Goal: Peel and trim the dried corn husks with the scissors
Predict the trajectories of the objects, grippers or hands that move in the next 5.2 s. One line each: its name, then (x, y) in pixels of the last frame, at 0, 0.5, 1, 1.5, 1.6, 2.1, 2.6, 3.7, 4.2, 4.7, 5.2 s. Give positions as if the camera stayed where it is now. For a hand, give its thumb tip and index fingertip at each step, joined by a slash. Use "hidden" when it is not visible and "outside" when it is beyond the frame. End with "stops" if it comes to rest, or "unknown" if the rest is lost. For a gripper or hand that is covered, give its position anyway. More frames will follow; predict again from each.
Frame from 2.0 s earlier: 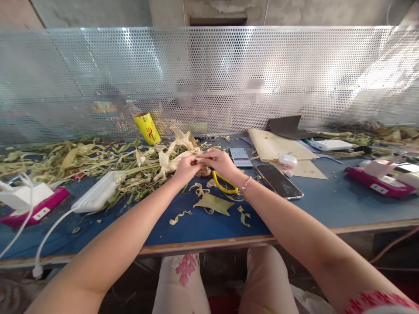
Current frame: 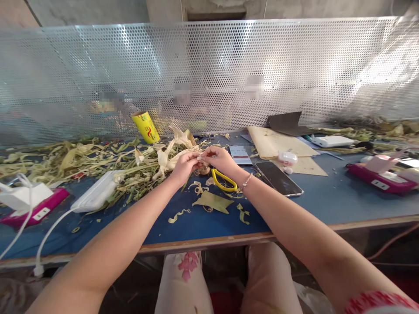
left hand: (201, 160)/(201, 157) (200, 158)/(197, 156) (201, 159)/(198, 154) (202, 156)/(200, 155) (202, 156)/(200, 155) (201, 156)/(198, 154) (201, 154)/(197, 153) (199, 151)/(194, 154) (202, 154)/(199, 150) stops
right hand: (201, 158)/(204, 159) (203, 159)/(204, 155) (206, 155)/(205, 154) (204, 157)/(204, 155) (204, 157)/(204, 155) (201, 157)/(205, 155) (204, 157)/(206, 156) (200, 162)/(199, 151) (203, 155)/(200, 148) (203, 152)/(197, 147) (204, 154)/(202, 152)

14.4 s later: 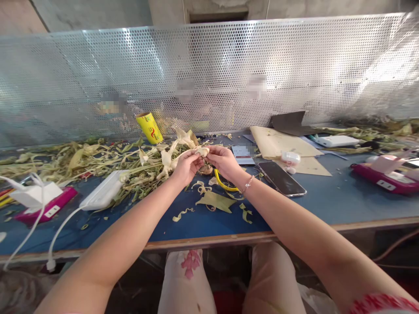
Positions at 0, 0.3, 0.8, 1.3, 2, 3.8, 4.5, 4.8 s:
small pale dried corn husk piece: (203, 152) (203, 151) (202, 152) (202, 152) (203, 154) (194, 153) stops
left hand: (202, 153)/(200, 154) (203, 153)/(200, 155) (202, 154)/(200, 155) (203, 153)/(200, 155) (201, 155)/(199, 155) (197, 150)/(191, 156) (198, 149)/(192, 156) (201, 151)/(195, 156)

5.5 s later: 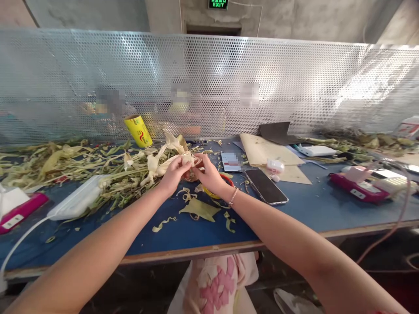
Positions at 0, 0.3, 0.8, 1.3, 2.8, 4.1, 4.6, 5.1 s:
left hand: (194, 162)/(189, 165) (195, 162)/(188, 166) (191, 161)/(188, 164) (188, 160)/(192, 160) (187, 159)/(184, 166) (192, 173)/(197, 163) (197, 171)/(194, 163) (198, 173)/(196, 170)
right hand: (194, 169)/(192, 156) (194, 166)/(196, 161) (194, 167)/(195, 157) (194, 169)/(197, 161) (195, 165)/(194, 164) (198, 161)/(202, 157) stops

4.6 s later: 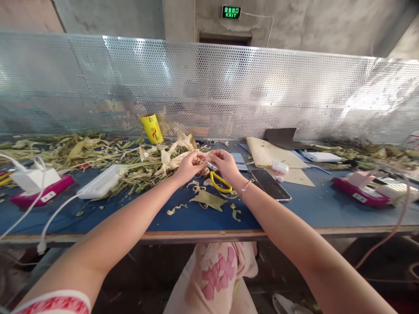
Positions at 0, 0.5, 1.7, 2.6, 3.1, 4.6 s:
left hand: (208, 165)/(205, 158) (209, 165)/(207, 163) (201, 156)/(199, 158) (206, 158)/(207, 161) (210, 162)/(209, 163) (205, 157)/(200, 168)
right hand: (209, 155)/(211, 156) (211, 155)/(212, 153) (202, 163)/(205, 161) (208, 157)/(208, 159) stops

